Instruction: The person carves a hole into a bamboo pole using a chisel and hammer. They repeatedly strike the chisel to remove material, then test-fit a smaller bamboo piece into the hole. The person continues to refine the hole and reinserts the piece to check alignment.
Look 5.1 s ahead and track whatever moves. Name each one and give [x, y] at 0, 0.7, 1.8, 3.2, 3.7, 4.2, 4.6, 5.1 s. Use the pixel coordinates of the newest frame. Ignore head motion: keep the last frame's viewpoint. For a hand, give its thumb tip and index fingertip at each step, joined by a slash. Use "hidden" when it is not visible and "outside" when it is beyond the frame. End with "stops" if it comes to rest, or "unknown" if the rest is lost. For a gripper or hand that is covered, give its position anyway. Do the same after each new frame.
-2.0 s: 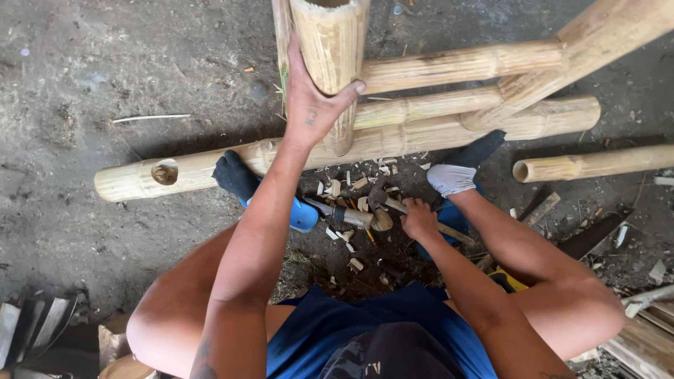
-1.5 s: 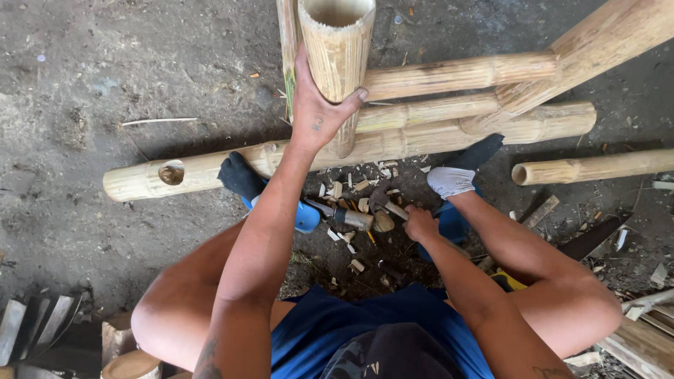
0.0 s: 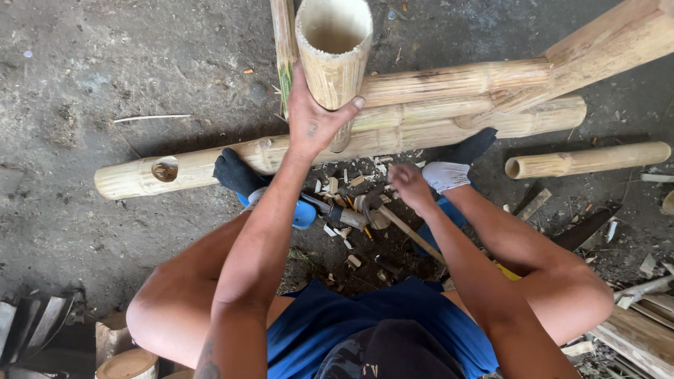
ladder-shaped bamboo frame: [448, 86] [429, 73] [430, 86] [417, 65] [425, 68] [429, 63] stops
claw hammer with wooden handle: [398, 223] [398, 223] [398, 223] [398, 223] [398, 223] [398, 223] [397, 222] [421, 162]
left hand: [362, 99]/[319, 55] [361, 75]/[313, 38] [297, 63]/[321, 65] [339, 75]/[297, 29] [350, 75]/[298, 7] [351, 86]/[300, 26] [349, 83]/[302, 28] [357, 86]/[305, 16]
right hand: [391, 178]/[392, 170] [405, 128]/[398, 126] [486, 132]/[476, 110] [424, 96]/[429, 95] [427, 101]/[424, 92] [425, 107]/[432, 107] [382, 221]/[388, 210] [412, 162]/[411, 154]

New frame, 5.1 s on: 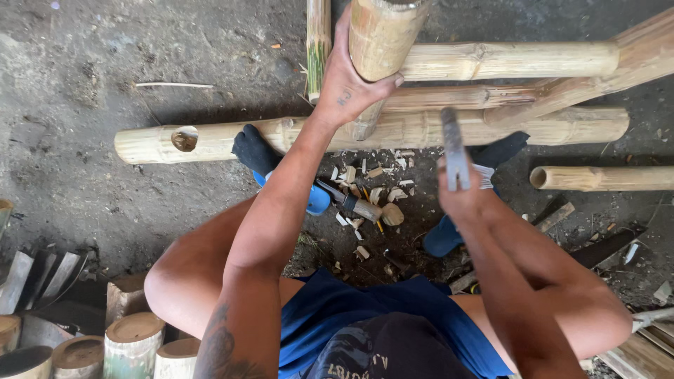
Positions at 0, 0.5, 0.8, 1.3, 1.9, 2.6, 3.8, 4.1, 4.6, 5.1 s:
ladder-shaped bamboo frame: [490, 68] [487, 67] [456, 69] [457, 78] [442, 79] [451, 77] [453, 135] [484, 97] [489, 72] [467, 63]
claw hammer with wooden handle: [456, 168] [657, 78] [473, 40] [452, 41] [438, 42] [461, 40] [413, 94] [505, 30] [445, 205] [446, 212]
left hand: [402, 81]/outside [399, 74]/outside [397, 78]/outside [402, 69]/[357, 7] [400, 70]/[360, 13] [401, 71]/[359, 1] [419, 214]/[408, 146] [414, 114]/[365, 32] [407, 64]/[384, 40] [414, 61]/[386, 25]
right hand: [443, 167]/[443, 158] [575, 52]/[590, 43] [480, 40]/[504, 5] unknown

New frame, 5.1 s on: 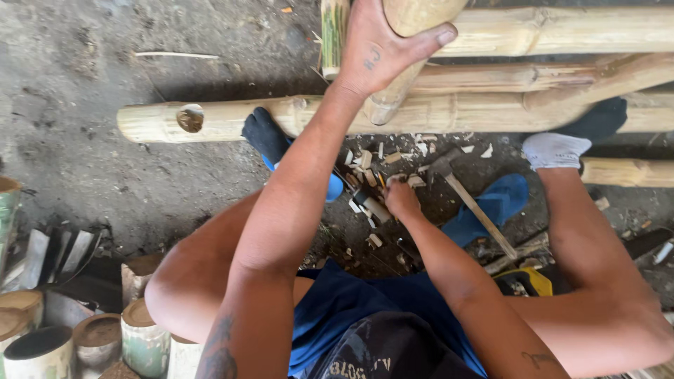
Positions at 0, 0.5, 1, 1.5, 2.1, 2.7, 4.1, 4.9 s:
ladder-shaped bamboo frame: [521, 40] [536, 26] [535, 30] [531, 36] [526, 43] [535, 43] [428, 96] [485, 72]
yellow pencil: [381, 181] [382, 183] [382, 187] [383, 171] [386, 137] [411, 117] [369, 82] [392, 86]
left hand: [452, 35]/outside [441, 5]/outside [443, 17]/outside unknown
right hand: [385, 193]/[388, 191] [384, 190]/[389, 185] [384, 193]/[392, 191] [378, 168]/[378, 161] [380, 133]/[377, 128] [415, 114]/[407, 111] [372, 98]/[373, 97] [385, 102]/[389, 102]

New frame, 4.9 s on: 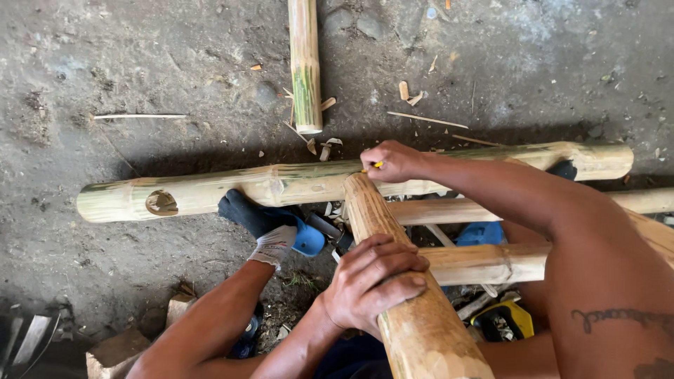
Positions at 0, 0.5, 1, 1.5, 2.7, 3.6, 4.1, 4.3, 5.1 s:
ladder-shaped bamboo frame: [495, 261] [520, 238] [529, 131] [442, 46] [420, 92] stops
claw hammer with wooden handle: [442, 237] [442, 237] [442, 237] [442, 237] [473, 205] [446, 241] [447, 259] [435, 267] [410, 261]
wooden-handled chisel: [339, 238] [339, 238] [339, 238] [339, 238] [380, 183] [379, 222] [388, 219] [377, 220] [368, 216]
yellow pencil: [375, 165] [389, 165] outside [411, 203] [400, 236] stops
left hand: [423, 318]/[422, 281] [414, 304]/[406, 258] [404, 166]/[366, 110] [376, 33]/[351, 39] [403, 190]/[392, 158] [378, 243]/[402, 225] [392, 243]/[416, 232] [375, 255]/[404, 240] [370, 252]/[393, 226]
right hand: [366, 170]/[371, 170] [375, 174]/[381, 173] outside/[656, 118] [406, 220]/[407, 233] [460, 216]/[468, 210] [439, 245]/[448, 244] [435, 260]/[446, 255] [427, 272]/[441, 269] [405, 271]/[421, 266]

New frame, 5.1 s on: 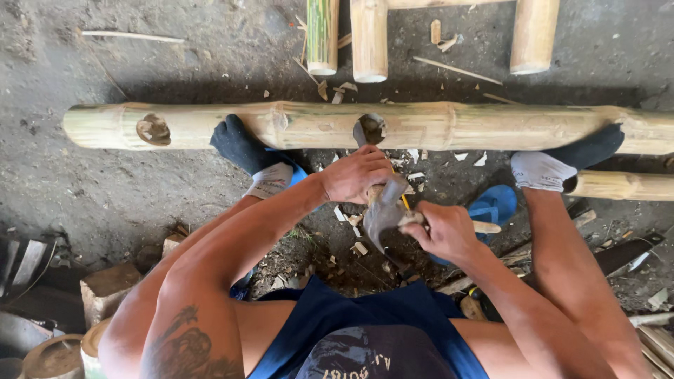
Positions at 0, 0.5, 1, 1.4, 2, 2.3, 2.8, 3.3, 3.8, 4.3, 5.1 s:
claw hammer with wooden handle: [411, 218] [422, 275] [420, 210] [414, 229] [401, 212] [397, 227] [395, 219] [390, 233] [385, 235] [374, 251] [408, 227]
wooden-handled chisel: [371, 168] [371, 168] [376, 174] [372, 171] [366, 167] [368, 169] [366, 152] [364, 179] [354, 161] [359, 152] [367, 123]
left hand: [369, 207]/[397, 180] [369, 200]/[393, 174] [370, 200]/[394, 175] [364, 205]/[397, 186] [361, 203]/[390, 179] [359, 200]/[387, 176] [367, 180]/[379, 152] [364, 198]/[377, 180] [351, 180]/[367, 171] [354, 173]/[371, 158] [381, 144]/[378, 109]
right hand: [404, 229]/[422, 225] [410, 246]/[416, 236] [409, 212]/[424, 211] [403, 236]/[421, 232] [393, 236]/[413, 228] [386, 237]/[408, 226] [385, 234]/[409, 223] [386, 247]/[403, 232] [382, 250]/[402, 235] [365, 254]/[396, 235] [403, 238]/[419, 236]

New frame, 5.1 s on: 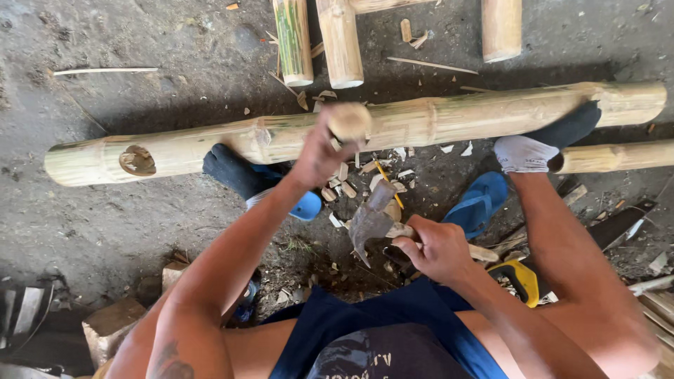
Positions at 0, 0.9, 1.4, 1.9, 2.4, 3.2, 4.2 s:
claw hammer with wooden handle: [400, 231] [400, 224] [409, 226] [408, 238] [424, 253] [434, 222] [463, 231]
wooden-handled chisel: [345, 132] [371, 173] [378, 170] [374, 175] [397, 170] [386, 159] [395, 148]
left hand: [362, 151]/[355, 116] [362, 187]/[386, 179] [370, 187]/[392, 171] [372, 188]/[395, 179] [392, 191]/[420, 180] [388, 179]/[408, 164] [393, 170]/[422, 146]
right hand: [397, 242]/[413, 237] [397, 249]/[425, 244] [405, 243]/[425, 237] [402, 245]/[417, 236] [415, 260]/[428, 246] [416, 227]/[431, 218] [435, 209]/[433, 192]

